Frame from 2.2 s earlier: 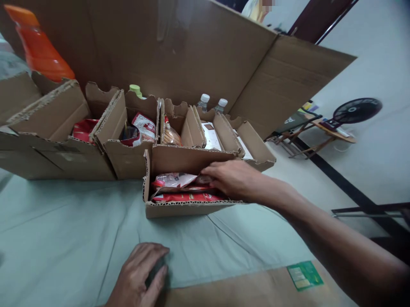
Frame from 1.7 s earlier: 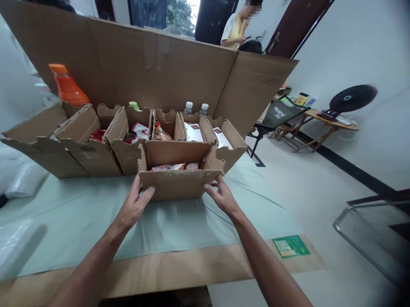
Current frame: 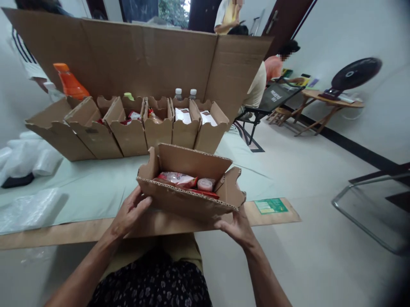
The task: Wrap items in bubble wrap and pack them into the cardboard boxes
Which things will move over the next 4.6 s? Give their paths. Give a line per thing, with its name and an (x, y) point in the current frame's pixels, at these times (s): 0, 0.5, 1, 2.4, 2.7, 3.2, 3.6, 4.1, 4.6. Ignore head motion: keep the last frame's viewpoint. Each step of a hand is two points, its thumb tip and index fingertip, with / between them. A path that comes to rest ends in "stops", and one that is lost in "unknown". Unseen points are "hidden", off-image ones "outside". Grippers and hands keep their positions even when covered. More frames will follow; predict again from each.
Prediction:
cardboard box with red snack packets: (189, 189) (237, 196) (251, 139) (228, 128) stops
cardboard box with white carton: (211, 126) (211, 126) (211, 126) (251, 199) (209, 170) (154, 143) stops
bubble wrap strip: (29, 209) (29, 209) (29, 209) (29, 209) (29, 209) (29, 209) (65, 192) (149, 192) (150, 196)
small bubble wrap roll: (206, 183) (243, 193) hidden hidden hidden hidden hidden hidden hidden
left hand: (152, 196)/(155, 184) (184, 191)/(183, 176) (185, 195)/(190, 186) (201, 200)/(194, 172) (172, 182)/(175, 173) (99, 184)/(95, 171) (60, 197)/(56, 192) (138, 202)/(137, 186) (123, 191)/(122, 194)

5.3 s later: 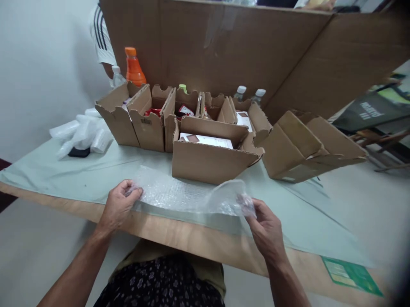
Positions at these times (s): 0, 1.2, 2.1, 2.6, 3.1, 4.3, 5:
bubble wrap strip: (192, 196) (178, 199) (156, 203) (153, 188) (151, 183) (154, 194) (149, 201)
left hand: (141, 188)/(137, 189) (160, 204)/(164, 188) (139, 159)/(138, 152) (140, 223)/(144, 204) (142, 209)/(136, 188) (147, 214)/(149, 201) (141, 211)/(135, 194)
right hand: (243, 206)/(241, 202) (195, 216)/(193, 198) (178, 235)/(171, 213) (176, 211)/(171, 205) (168, 214)/(157, 211) (164, 211)/(157, 206) (163, 207)/(156, 201)

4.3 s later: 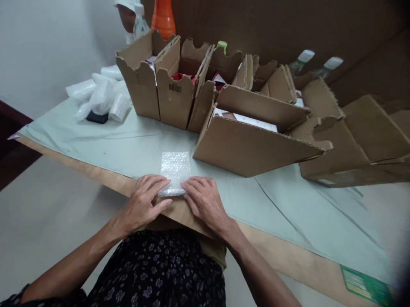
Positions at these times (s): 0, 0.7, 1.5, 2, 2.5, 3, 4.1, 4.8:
cardboard box with white carton: (253, 135) (253, 135) (253, 135) (253, 135) (253, 135) (253, 135) (254, 187) (287, 212)
bubble wrap strip: (175, 175) (171, 182) (349, 121) (307, 133) (303, 134) (299, 136) (340, 184) (346, 244)
left hand: (168, 194)/(171, 181) (164, 191)/(155, 171) (208, 154)/(198, 129) (207, 163)/(203, 139) (206, 162)/(203, 139) (208, 152)/(199, 129) (194, 186)/(191, 166) (221, 196)/(218, 177)
right hand: (185, 193)/(178, 187) (185, 190)/(179, 182) (369, 124)/(372, 115) (315, 128)/(326, 131) (295, 132)/(284, 136) (305, 169)/(307, 154) (328, 241)/(337, 203) (300, 287)/(384, 269)

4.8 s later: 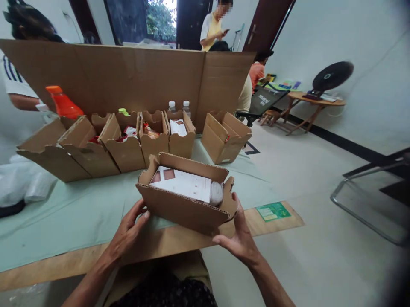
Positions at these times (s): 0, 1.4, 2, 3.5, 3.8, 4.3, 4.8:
cardboard box with white carton: (186, 194) (216, 148) (207, 135) stops
cardboard box with white carton: (181, 134) (181, 134) (181, 134) (163, 169) (152, 156) (147, 159) (147, 159)
bubble wrap strip: hidden hidden hidden outside outside outside (56, 209)
curled bubble wrap piece: hidden hidden hidden (37, 183) (37, 183) (37, 183) (78, 207)
left hand: (148, 210)/(149, 196) (184, 199)/(186, 183) (185, 200)/(188, 186) (140, 190)/(136, 178) (118, 192)/(113, 178) (28, 196)/(29, 191) (41, 205)/(45, 216)
right hand: (212, 237)/(232, 195) (203, 162)/(235, 152) (198, 168)/(204, 155) (190, 188)/(197, 186) (176, 180)/(180, 174) (180, 185)/(183, 183) (180, 187)/(182, 184)

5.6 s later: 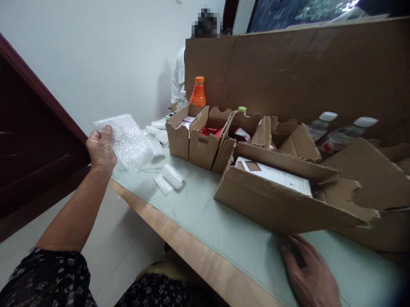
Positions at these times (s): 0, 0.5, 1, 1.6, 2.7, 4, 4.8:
bubble wrap strip: (128, 142) (184, 214) (233, 262) (245, 250) (256, 268) outside outside
left hand: (110, 124)/(105, 137) (183, 181)/(181, 185) (227, 278)/(235, 244) (197, 205)/(199, 190) (202, 223)/(200, 223) outside outside
right hand: (282, 243)/(281, 237) (210, 279)/(224, 243) (243, 273)/(230, 253) outside outside outside outside

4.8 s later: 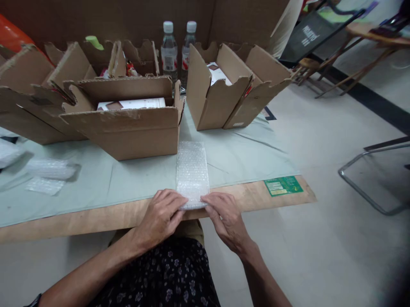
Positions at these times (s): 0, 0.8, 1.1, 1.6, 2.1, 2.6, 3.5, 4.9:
cardboard box with white carton: (131, 119) (131, 119) (131, 119) (131, 119) (131, 119) (131, 119) (131, 119) (146, 86)
bubble wrap strip: (192, 177) (192, 171) (190, 170) (186, 171) (185, 199) (174, 72) (159, 99) (191, 45)
left hand: (182, 209)/(190, 203) (181, 180)/(185, 172) (182, 189)/(187, 180) (173, 178)/(172, 166) (180, 199)/(176, 173) (143, 171)/(145, 157) (131, 174)/(130, 160) (111, 159)/(70, 115)
right hand: (209, 205)/(198, 198) (206, 190)/(205, 173) (203, 186)/(197, 178) (199, 180)/(192, 171) (197, 202)/(198, 175) (188, 71)/(189, 67) (163, 100)/(164, 102) (205, 122)/(220, 83)

